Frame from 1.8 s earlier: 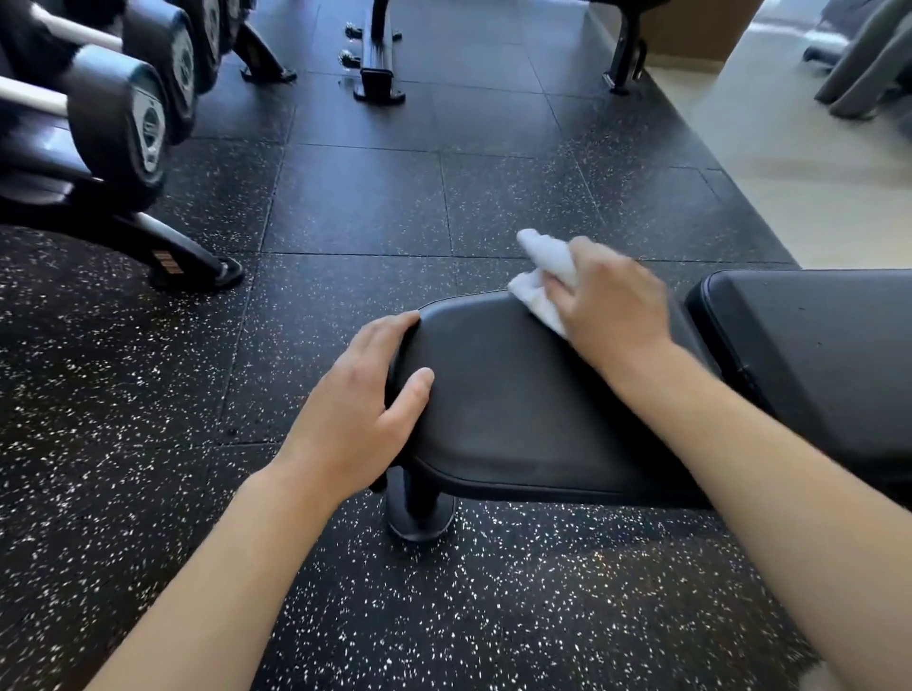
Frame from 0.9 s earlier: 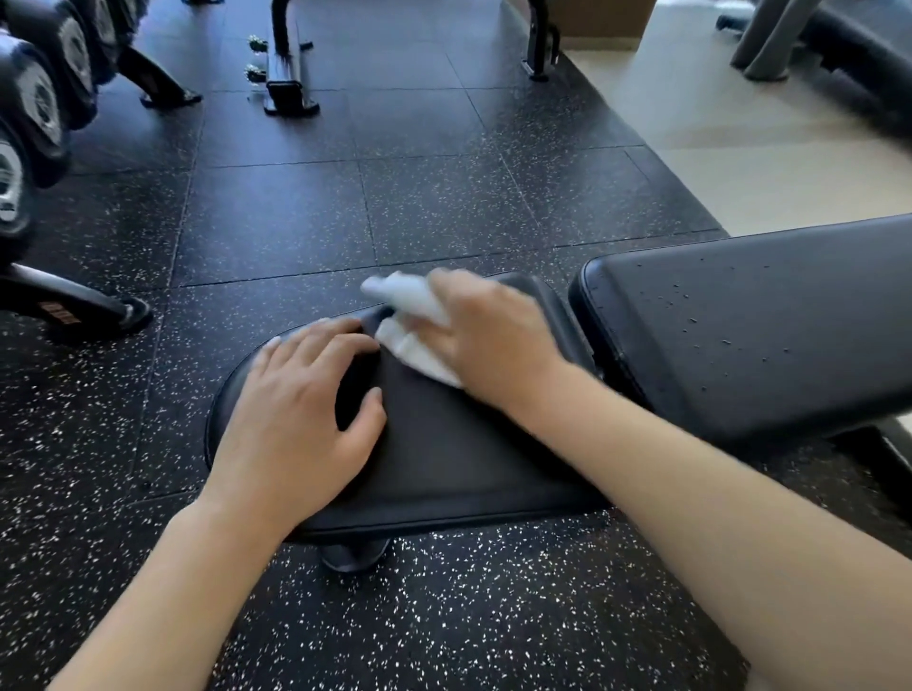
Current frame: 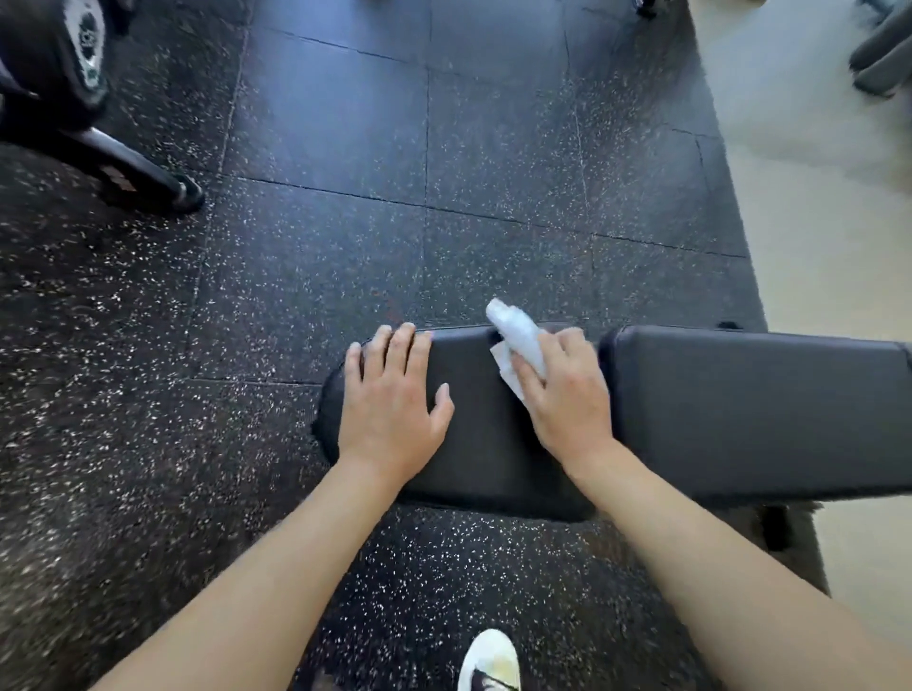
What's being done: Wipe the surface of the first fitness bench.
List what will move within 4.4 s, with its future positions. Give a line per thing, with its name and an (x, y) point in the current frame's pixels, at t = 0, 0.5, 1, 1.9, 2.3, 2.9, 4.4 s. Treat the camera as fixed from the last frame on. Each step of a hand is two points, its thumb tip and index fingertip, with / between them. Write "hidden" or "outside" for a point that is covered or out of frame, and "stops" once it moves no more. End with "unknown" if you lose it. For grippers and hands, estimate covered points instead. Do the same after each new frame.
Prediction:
white cleaning wipe: (516, 346) (531, 304) (477, 313) (518, 307) (417, 321) (387, 320) (434, 322)
left hand: (440, 388)/(416, 342) (437, 370)/(410, 329) (433, 373)/(404, 329) (432, 375)/(404, 329) (432, 374)/(397, 328) (422, 464)/(402, 406) (442, 486)/(449, 426)
right hand: (521, 356)/(537, 349) (541, 295)/(549, 303) (471, 289)/(491, 312) (517, 295)/(545, 317) (411, 303)/(431, 325) (369, 309)/(421, 325) (436, 311)/(470, 324)

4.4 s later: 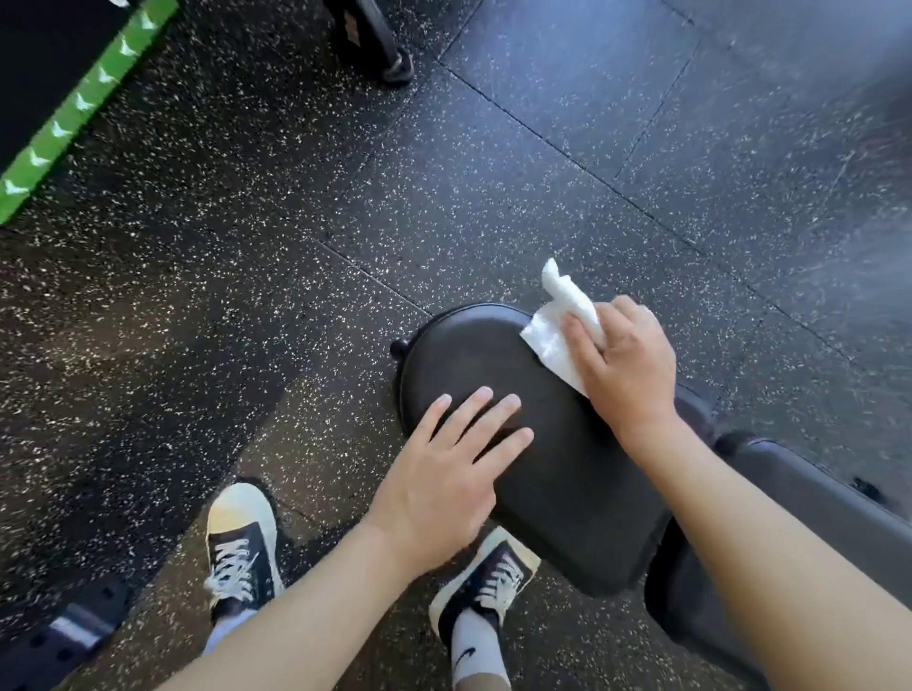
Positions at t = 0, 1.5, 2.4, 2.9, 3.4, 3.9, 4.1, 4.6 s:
white cleaning wipe: (564, 325) (710, 412) (653, 558) (505, 509) (590, 588) (523, 535) (594, 591) (534, 540)
left hand: (479, 480)/(518, 430) (667, 404)/(659, 381) (621, 446)/(682, 444) stops
right hand: (573, 315)/(599, 348) (709, 428)/(714, 441) (657, 568)/(643, 580) (503, 496)/(508, 532) (597, 599)/(577, 593) (527, 537)/(511, 541) (603, 599)/(578, 593) (539, 545)/(517, 543)

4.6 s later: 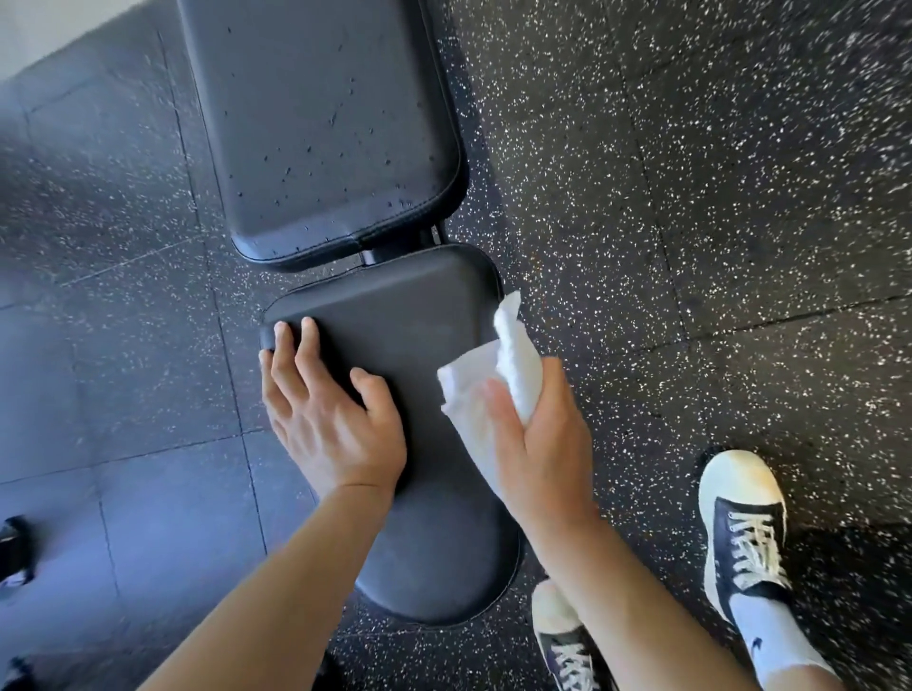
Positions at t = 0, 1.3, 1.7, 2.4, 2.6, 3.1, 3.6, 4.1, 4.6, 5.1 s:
white cleaning wipe: (493, 382) (289, 234) (207, 245) (352, 252) (235, 281) (324, 176) (258, 233) (226, 281) (187, 163) (189, 109)
left hand: (353, 376)/(303, 327) (361, 373)/(306, 327) (307, 348)/(282, 327) (289, 335)/(262, 340) stops
right hand: (491, 381)/(512, 387) (296, 236)/(311, 210) (216, 237)/(193, 213) (365, 225)/(343, 217) (249, 265)/(233, 250) (326, 149)/(304, 144) (256, 200)/(241, 195) (246, 263)/(237, 252) (180, 150)/(199, 136) (176, 96)/(202, 88)

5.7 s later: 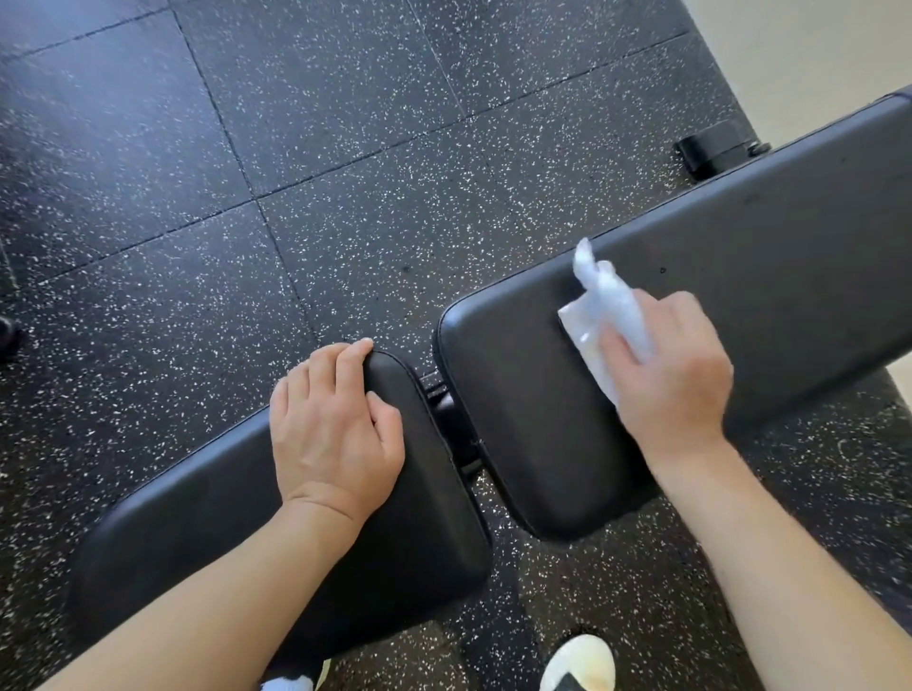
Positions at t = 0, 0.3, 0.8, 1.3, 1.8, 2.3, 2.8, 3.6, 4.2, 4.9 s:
white cleaning wipe: (603, 316) (480, 318) (640, 427) (586, 474) (669, 428) (731, 355) (722, 327) (556, 230) (672, 270) (644, 192)
left hand: (368, 398)/(356, 348) (370, 398)/(358, 350) (447, 433)/(473, 369) (543, 346)/(548, 292) (547, 351)/(549, 290) (545, 352)/(544, 289) (546, 348)/(547, 290) (544, 346)/(545, 290) (586, 362)/(546, 297) (584, 364)/(540, 302)
right hand: (615, 321)/(626, 307) (503, 332)/(516, 308) (680, 446)/(679, 408) (606, 487)/(617, 458) (670, 435)/(688, 426) (733, 372)/(761, 370) (744, 341)/(753, 324) (579, 233)/(595, 233) (701, 273)/(699, 258) (662, 204)/(675, 201)

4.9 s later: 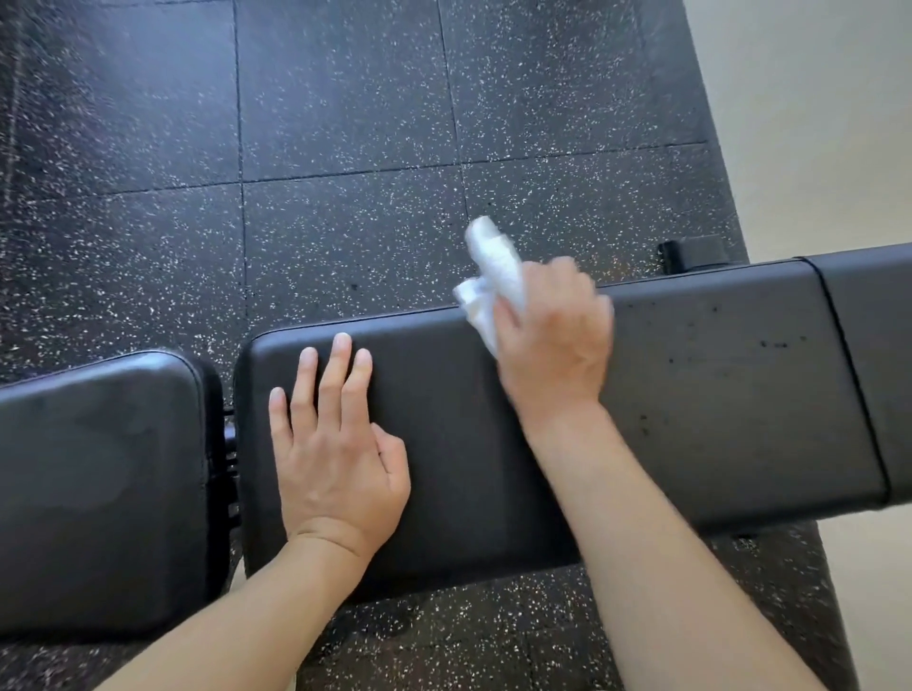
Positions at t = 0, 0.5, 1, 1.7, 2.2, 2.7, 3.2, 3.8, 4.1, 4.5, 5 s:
white cleaning wipe: (492, 281) (568, 318) (385, 340) (466, 322) (594, 329) (516, 370) (382, 348) (478, 364) (390, 348) (534, 305) (638, 391)
right hand: (503, 298)/(525, 299) (579, 322)/(595, 315) (400, 348)/(429, 333) (485, 335)/(502, 318) (607, 334)/(614, 319) (550, 367)/(552, 349) (398, 373)/(423, 352) (473, 369)/(504, 353) (401, 350)/(422, 327) (540, 321)/(563, 310) (638, 398)/(650, 380)

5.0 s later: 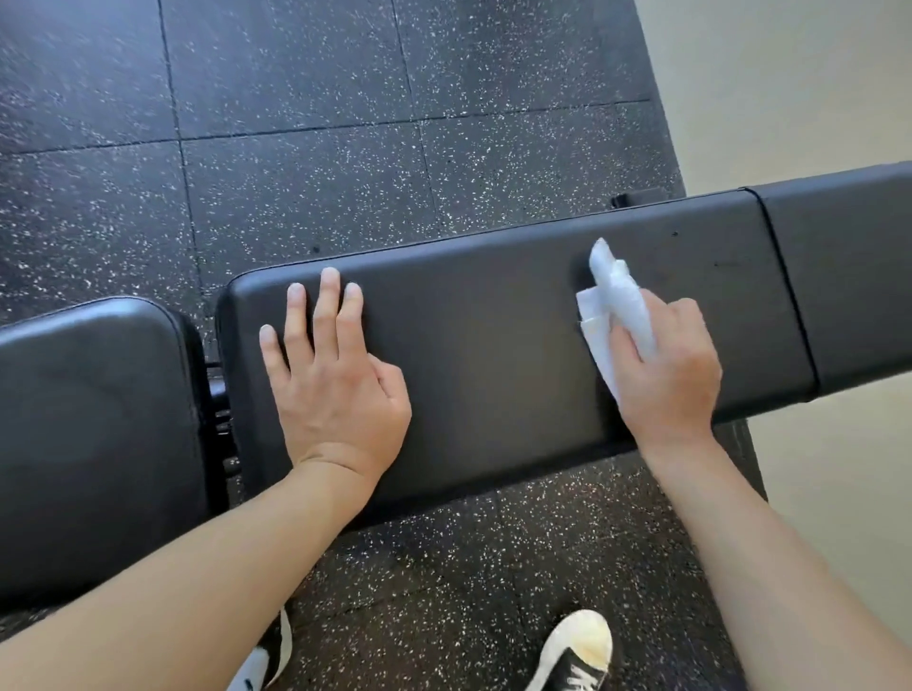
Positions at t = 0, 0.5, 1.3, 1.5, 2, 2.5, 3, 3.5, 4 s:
white cleaning wipe: (613, 312) (433, 379) (793, 352) (670, 334) (774, 336) (759, 276) (665, 230) (633, 199) (602, 200)
left hand: (365, 360)/(341, 291) (356, 385)/(351, 307) (606, 321)/(620, 265) (607, 322)/(618, 264) (595, 321)/(612, 265) (591, 320)/(610, 263) (592, 320)/(593, 271) stops
right hand: (614, 318)/(623, 302) (451, 376)/(468, 351) (807, 366)/(803, 363) (679, 357)/(689, 343) (783, 342)/(792, 337) (767, 274)/(765, 278) (670, 223)/(681, 202) (647, 188)/(634, 171) (608, 200)/(614, 208)

